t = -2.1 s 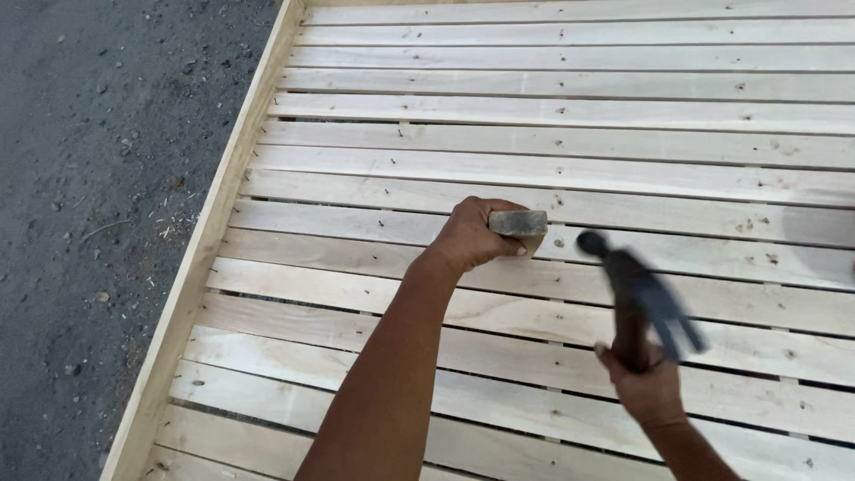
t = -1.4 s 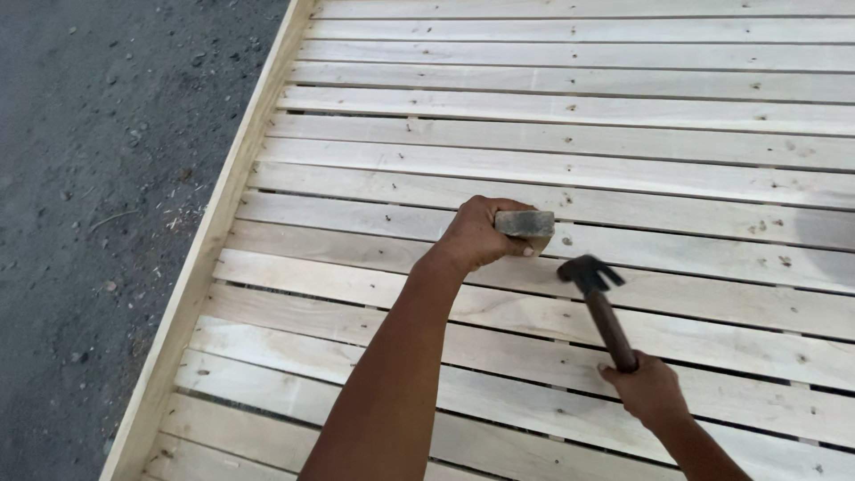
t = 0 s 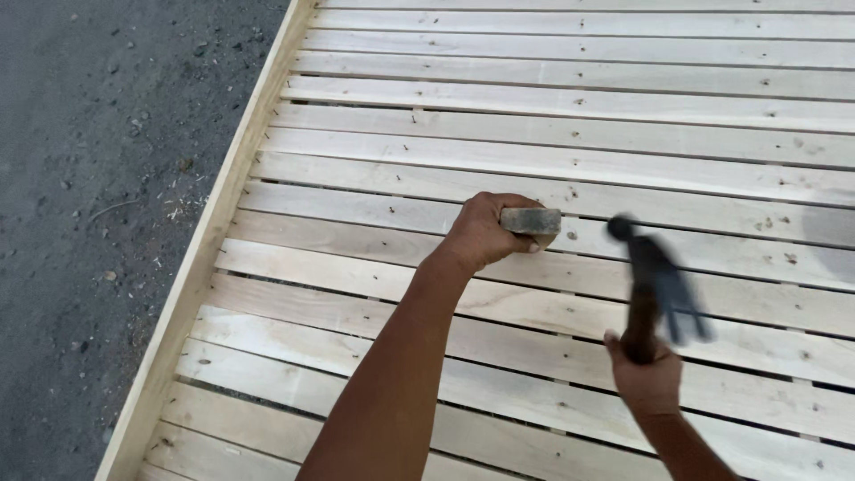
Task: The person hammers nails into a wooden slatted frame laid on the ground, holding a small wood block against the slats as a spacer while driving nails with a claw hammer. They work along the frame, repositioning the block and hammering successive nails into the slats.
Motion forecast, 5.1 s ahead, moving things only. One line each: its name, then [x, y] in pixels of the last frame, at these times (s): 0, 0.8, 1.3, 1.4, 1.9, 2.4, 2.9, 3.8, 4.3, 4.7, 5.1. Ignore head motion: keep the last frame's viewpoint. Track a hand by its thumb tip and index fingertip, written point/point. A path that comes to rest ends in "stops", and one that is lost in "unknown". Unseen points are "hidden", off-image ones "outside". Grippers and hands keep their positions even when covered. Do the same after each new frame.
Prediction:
claw hammer: [647, 289] [590, 305] [527, 306] [506, 304] [490, 315] [486, 329] [481, 353] [469, 434] [460, 459] [462, 453] [443, 465]
small wood block: [533, 227] [537, 249] [455, 241] [421, 223] [378, 216] [366, 256] [370, 280] [319, 424] [307, 468] [292, 474] [318, 464]
left hand: [539, 251]/[543, 213] [542, 272]/[552, 234] [457, 264]/[471, 227] [427, 247]/[438, 210] [382, 239]/[388, 202] [365, 277]/[374, 243] [370, 301]/[376, 262] [314, 450]/[340, 401] outside/[326, 442] outside/[307, 448] outside/[333, 443]
right hand: [604, 344]/[621, 350] [579, 367]/[593, 374] [508, 365]/[520, 374] [493, 365]/[504, 371] [480, 379]/[492, 384] [478, 399]/[498, 392] [478, 424]/[496, 423] outside outside outside outside

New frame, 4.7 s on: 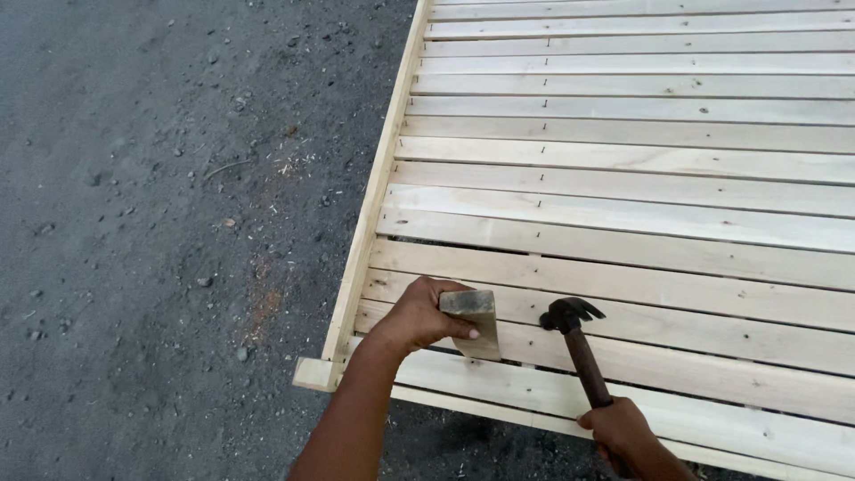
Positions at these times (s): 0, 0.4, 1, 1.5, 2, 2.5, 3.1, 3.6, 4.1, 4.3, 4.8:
claw hammer: [580, 350] [571, 350] [547, 341] [562, 353] [556, 361] [558, 365] [567, 380] [589, 437] [584, 426] [582, 404] [589, 412]
small wood block: [473, 319] [480, 325] [488, 329] [494, 331] [490, 335] [489, 336] [486, 339] [498, 342] [501, 339] stops
left hand: [477, 339]/[480, 302] [488, 344]/[491, 311] [503, 344]/[486, 285] [510, 351]/[488, 283] [508, 356]/[488, 284] [511, 357]/[489, 281] [513, 362]/[490, 283] [506, 367]/[511, 317] [509, 362]/[515, 319] [511, 360]/[516, 323] [513, 356]/[516, 320]
right hand: [579, 419]/[594, 425] [565, 416]/[578, 423] [541, 419]/[559, 426] [563, 431]/[582, 439] [559, 435]/[580, 444] [567, 438]/[583, 444] [576, 451]/[599, 459] [580, 464]/[598, 462] [584, 472]/[600, 458] [583, 466]/[598, 453] [593, 475]/[610, 464]

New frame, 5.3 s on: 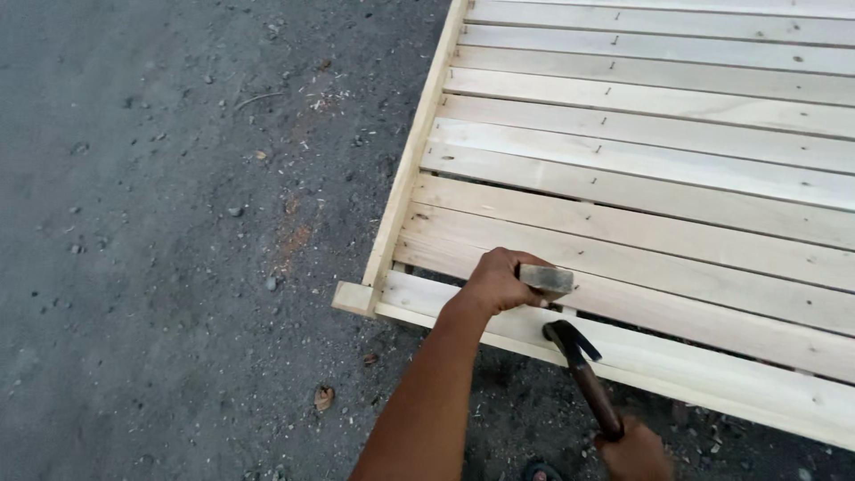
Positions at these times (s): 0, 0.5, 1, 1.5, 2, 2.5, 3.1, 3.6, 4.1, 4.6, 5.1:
claw hammer: [584, 374] [540, 399] [485, 365] [499, 340] [512, 330] [495, 340] [496, 312] [496, 318] [488, 325] [473, 351] [533, 386]
small wood block: [546, 281] [560, 286] [564, 291] [564, 291] [564, 291] [564, 291] [564, 291] [564, 291] [564, 291] [564, 291] [582, 295]
left hand: [546, 307]/[551, 271] [568, 312]/[566, 267] [412, 300]/[418, 282] [407, 292]/[423, 275] [410, 286]/[422, 269] [410, 286]/[421, 267] [416, 292]/[432, 272] [416, 285]/[426, 270] [416, 284]/[428, 275] [460, 293]/[482, 265] [604, 324]/[599, 280]
right hand: [593, 436]/[610, 419] [530, 436]/[542, 417] [469, 412]/[493, 395] [467, 387]/[478, 391] [473, 381]/[483, 385] [474, 388]/[490, 389] [470, 368]/[483, 372] [479, 376]/[494, 375] [482, 381]/[502, 372] [477, 399]/[494, 385] [531, 418]/[541, 413]

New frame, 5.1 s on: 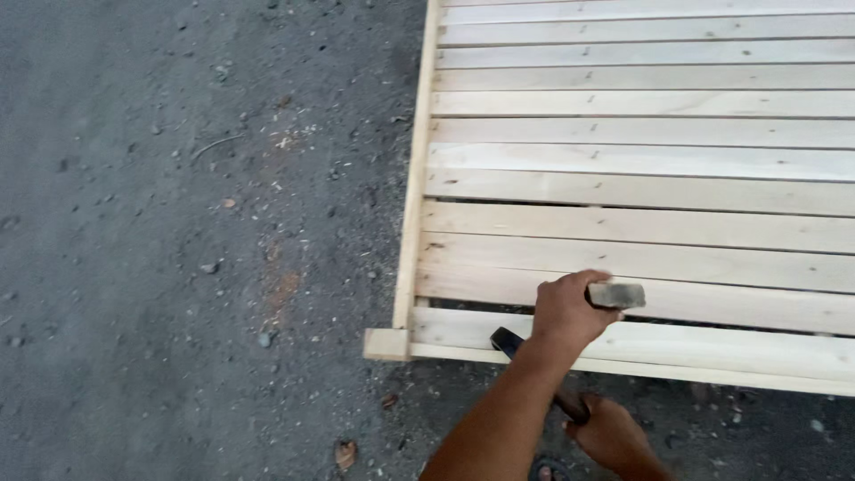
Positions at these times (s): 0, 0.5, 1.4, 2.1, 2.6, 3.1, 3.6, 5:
claw hammer: [558, 393] [608, 389] [621, 382] [633, 344] [638, 323] [672, 249] [646, 278] [645, 283]
small wood block: [615, 297] [598, 297] [572, 302] [566, 238] [566, 238] [574, 237] [582, 240] [578, 248]
left hand: [631, 320]/[613, 278] [586, 322]/[600, 287] [580, 325]/[583, 288] [565, 264]/[563, 223] [562, 263]/[565, 224] [571, 257]/[558, 189] [577, 267]/[559, 194] [585, 267]/[553, 196]
right hand: [565, 427]/[572, 418] [625, 442]/[629, 418] [628, 440]/[636, 427] [623, 401]/[636, 407] [627, 386]/[641, 403] [627, 326]/[637, 336] [617, 348]/[637, 362] [636, 349]/[658, 365]

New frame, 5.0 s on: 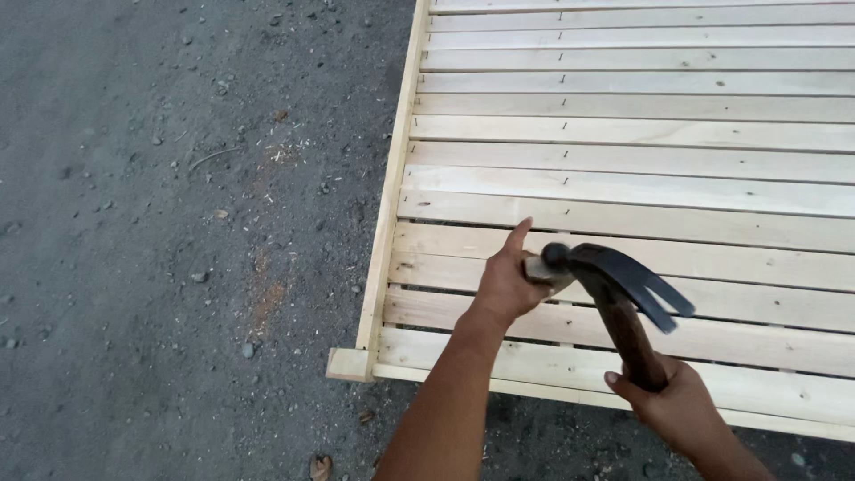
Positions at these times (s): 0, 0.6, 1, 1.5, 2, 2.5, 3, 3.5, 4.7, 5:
claw hammer: [617, 307] [603, 317] [618, 305] [607, 313] [601, 333] [640, 316] [610, 330] [607, 331] [676, 346] [620, 345]
small wood block: [545, 273] [533, 275] [541, 275] [533, 277] [538, 278] [546, 283] [536, 282] [537, 289] [550, 284] [553, 279]
left hand: [557, 290]/[528, 219] [557, 291]/[526, 225] [548, 293]/[524, 224] [552, 294]/[523, 227] [555, 295]/[526, 228] [551, 304]/[529, 235] [561, 301]/[530, 232] [556, 308]/[530, 239] [555, 303]/[535, 238] [554, 299]/[536, 233]
right hand: [606, 374]/[628, 390] [597, 382]/[618, 393] [593, 378]/[608, 389] [598, 382]/[620, 400] [604, 398]/[626, 409] [614, 388]/[639, 407] [600, 395]/[620, 410] [593, 397]/[613, 409] [613, 394]/[620, 408] [604, 403]/[615, 415]

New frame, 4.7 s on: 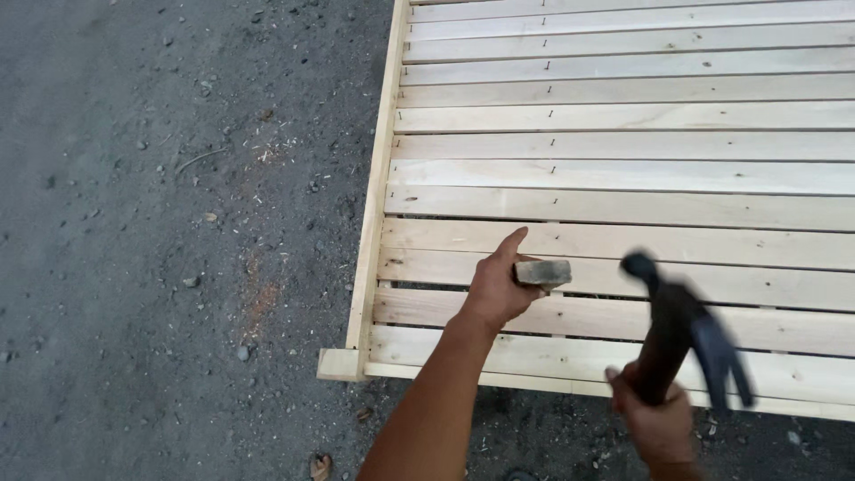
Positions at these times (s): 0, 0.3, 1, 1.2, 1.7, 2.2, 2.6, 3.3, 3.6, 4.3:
claw hammer: [671, 331] [615, 332] [628, 337] [598, 360] [626, 321] [605, 337] [602, 342] [548, 398] [487, 350] [462, 334]
small wood block: [542, 274] [544, 269] [545, 264] [545, 266] [544, 259] [545, 262] [549, 277] [571, 260] [581, 268] [581, 268]
left hand: [548, 293]/[526, 229] [546, 289]/[526, 224] [547, 285]/[527, 220] [547, 285]/[529, 220] [544, 278]/[528, 220] [547, 283]/[532, 221] [552, 298]/[538, 234] [559, 275]/[556, 224] [553, 301]/[568, 241] [506, 320]/[523, 254]
right hand: [609, 381]/[616, 395] [601, 391]/[612, 402] [605, 391]/[617, 395] [608, 417]/[616, 413] [612, 378]/[626, 383] [608, 397]/[621, 400] [609, 406]/[623, 406] [541, 426]/[555, 418] [487, 410]/[500, 406] [462, 405]/[476, 407]

